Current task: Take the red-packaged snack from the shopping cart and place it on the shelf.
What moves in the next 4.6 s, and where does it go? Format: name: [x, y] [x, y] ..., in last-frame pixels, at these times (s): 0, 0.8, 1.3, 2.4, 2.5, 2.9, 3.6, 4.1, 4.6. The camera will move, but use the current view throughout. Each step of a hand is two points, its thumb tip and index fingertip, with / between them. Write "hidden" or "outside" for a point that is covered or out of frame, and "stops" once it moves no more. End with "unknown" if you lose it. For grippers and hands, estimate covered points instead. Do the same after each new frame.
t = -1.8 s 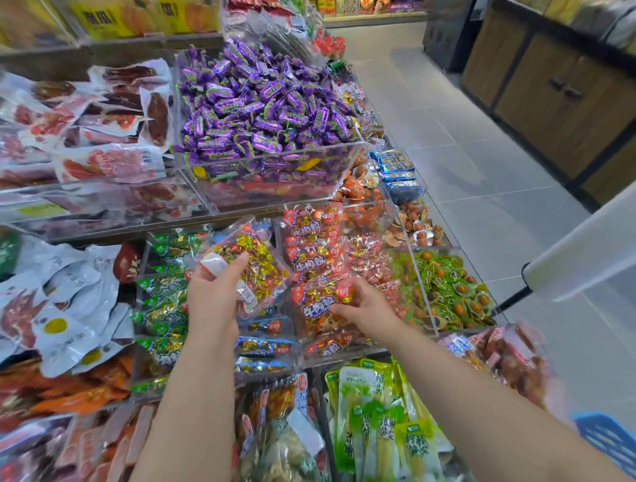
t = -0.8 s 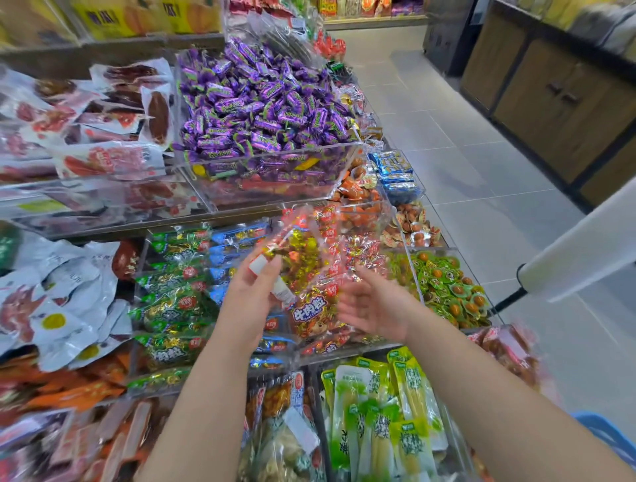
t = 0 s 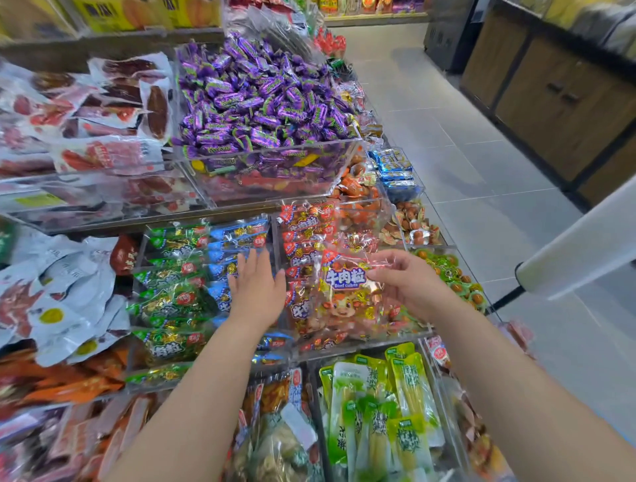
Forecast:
red beef snack packet: [348, 290] [320, 305] [327, 310] [328, 293] [328, 293] [328, 293] [328, 293] [328, 293] hidden
left hand: [277, 269]/[263, 248] [302, 269]/[281, 275] [323, 334]/[310, 277] [336, 326]/[319, 257] [336, 323]/[321, 244] [329, 319]/[318, 243] [339, 326]/[321, 245] [378, 335]/[378, 350] outside
right hand: [364, 279]/[365, 263] [323, 316]/[338, 288] [325, 344]/[332, 311] [332, 264]/[341, 266] [330, 264]/[337, 266] [333, 239]/[335, 234] [361, 225]/[358, 226] [427, 351]/[417, 346] outside

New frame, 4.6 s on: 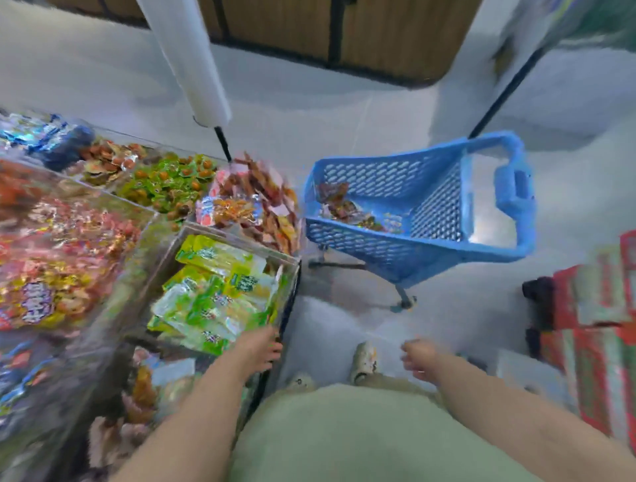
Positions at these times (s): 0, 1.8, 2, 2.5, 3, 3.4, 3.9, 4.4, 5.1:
red beef snack packet: hidden [383, 237] [373, 252] [391, 230] [364, 205] [341, 220] [341, 211] [339, 199] hidden
red beef snack packet: hidden [372, 222] [372, 222] [372, 222] [370, 229] [368, 235] [385, 224] [347, 212] [337, 214]
red beef snack packet: hidden [371, 228] [371, 228] [371, 228] [371, 228] [371, 228] [371, 228] [371, 228] [356, 238]
left hand: [277, 335]/[281, 341] [345, 210]/[345, 213] [343, 216]/[341, 223] [353, 211]/[349, 216] [364, 205]/[362, 205] [346, 215]/[334, 215] [343, 208]/[339, 207] [354, 200]/[345, 197] [341, 204]/[332, 201]
right hand: [405, 354]/[404, 355] [390, 233]/[389, 240] [376, 246]/[381, 250] [394, 227]/[391, 223] [375, 195]/[371, 200] [370, 231]/[384, 226] [387, 221]/[393, 219] [360, 207]/[361, 207] [356, 240]/[356, 243]

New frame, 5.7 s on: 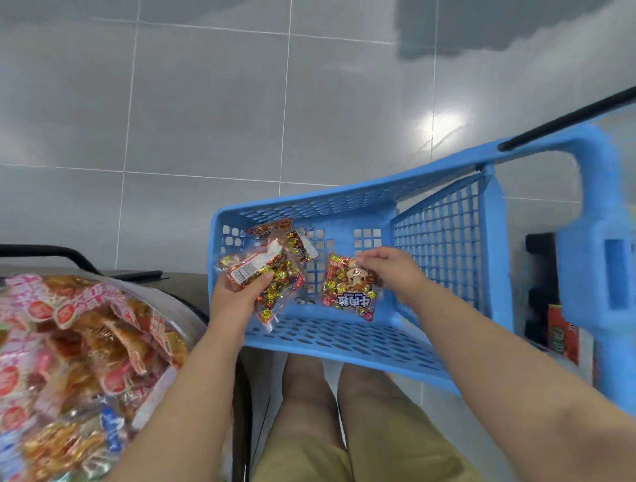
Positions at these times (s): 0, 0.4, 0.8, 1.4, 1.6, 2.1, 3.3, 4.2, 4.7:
red beef snack packet: [268, 278] [239, 337] outside hidden hidden hidden hidden hidden hidden
red beef snack packet: [351, 286] [331, 296] outside hidden hidden hidden outside hidden hidden
left hand: [271, 273]/[253, 259] [250, 317]/[227, 307] outside unknown
right hand: [355, 258]/[356, 258] [358, 239]/[364, 241] outside outside outside unknown

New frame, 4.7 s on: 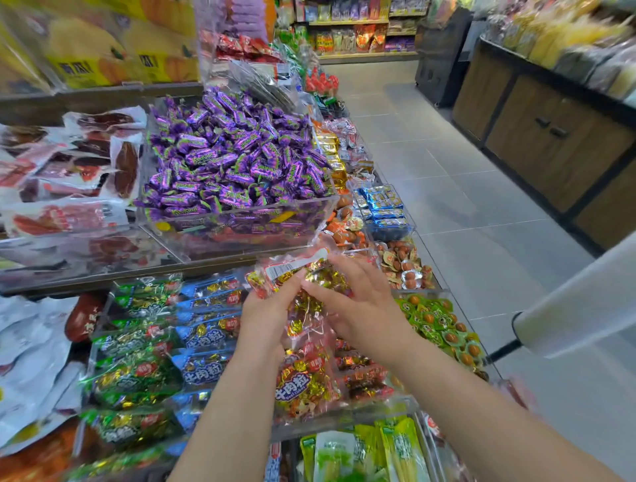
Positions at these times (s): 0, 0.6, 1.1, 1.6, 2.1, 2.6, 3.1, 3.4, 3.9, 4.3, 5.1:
red beef snack packet: hidden [266, 294] [280, 295] [278, 297] [274, 296] [274, 296] [271, 299] [281, 290] [353, 278] [345, 275] [347, 277]
red beef snack packet: [303, 288] [347, 291] [339, 276] [339, 277] [336, 272] [336, 269] [336, 269] [336, 269] hidden hidden hidden
left hand: [307, 261]/[277, 272] [261, 286]/[239, 280] [278, 287]/[254, 285] [276, 291]/[240, 289] [273, 293]/[251, 294] [272, 294]/[250, 294] [269, 293]/[262, 293] [266, 286]/[267, 277] [357, 370]/[307, 282] [328, 384]/[304, 295] [309, 321]/[299, 295]
right hand: [333, 305]/[306, 281] [361, 268]/[339, 268] [361, 261]/[340, 256] [328, 303]/[335, 254] [337, 291]/[341, 249] [348, 286]/[335, 251] [342, 288]/[343, 249] [335, 280]/[329, 268] [377, 275]/[370, 261] [358, 298]/[337, 258] [340, 322]/[337, 271]

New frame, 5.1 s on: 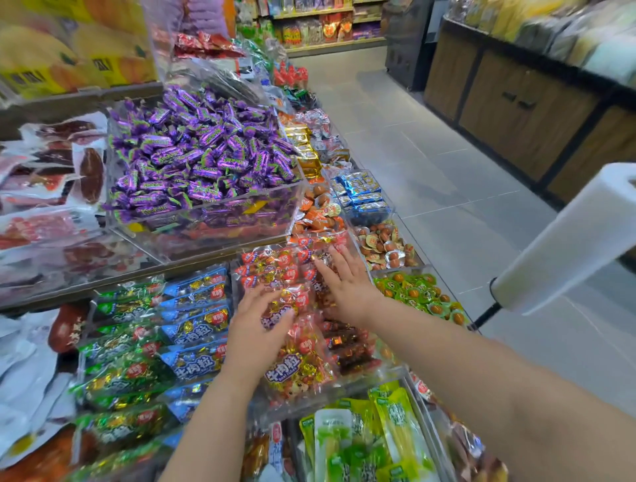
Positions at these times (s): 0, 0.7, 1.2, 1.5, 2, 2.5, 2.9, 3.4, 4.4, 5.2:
red beef snack packet: [326, 260] [331, 289] hidden hidden hidden hidden hidden hidden hidden hidden
red beef snack packet: hidden outside outside outside outside outside outside outside [559, 461] outside
left hand: [292, 306]/[281, 282] outside outside outside outside outside outside outside [562, 460]/[557, 443] [612, 456]/outside
right hand: [326, 305]/[318, 256] outside outside outside outside outside outside outside outside outside

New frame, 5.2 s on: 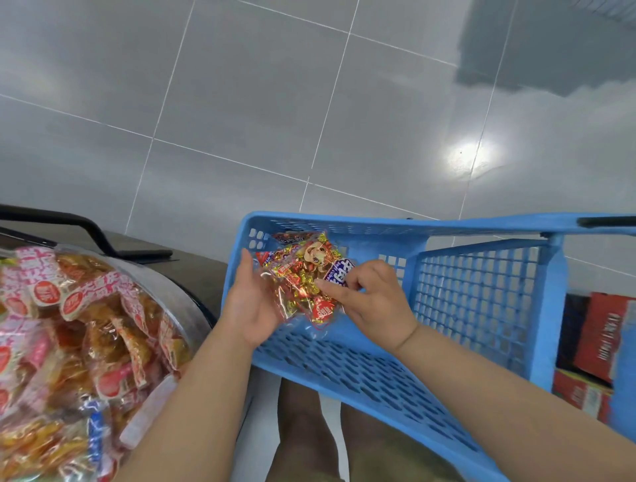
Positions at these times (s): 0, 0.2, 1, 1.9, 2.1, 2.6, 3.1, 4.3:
red beef snack packet: [276, 270] [264, 268] [241, 269] hidden hidden hidden hidden hidden
red beef snack packet: [316, 276] [301, 278] [256, 285] hidden hidden hidden hidden hidden
red beef snack packet: hidden hidden [294, 287] [285, 273] [272, 276] [262, 283] [258, 286] outside
red beef snack packet: [293, 237] [293, 237] [293, 237] hidden hidden [309, 236] [305, 247] outside
left hand: [254, 246]/[300, 254] [291, 263]/[294, 254] [258, 279]/[236, 260] [276, 244]/[292, 250] [280, 270]/[283, 258] [264, 281]/[256, 269] [254, 285]/[251, 268] outside
right hand: [346, 280]/[318, 274] [323, 285]/[301, 275] [289, 290]/[317, 280] [296, 329]/[294, 260] [288, 320]/[285, 264] [312, 247]/[319, 231] [311, 249]/[315, 243] outside

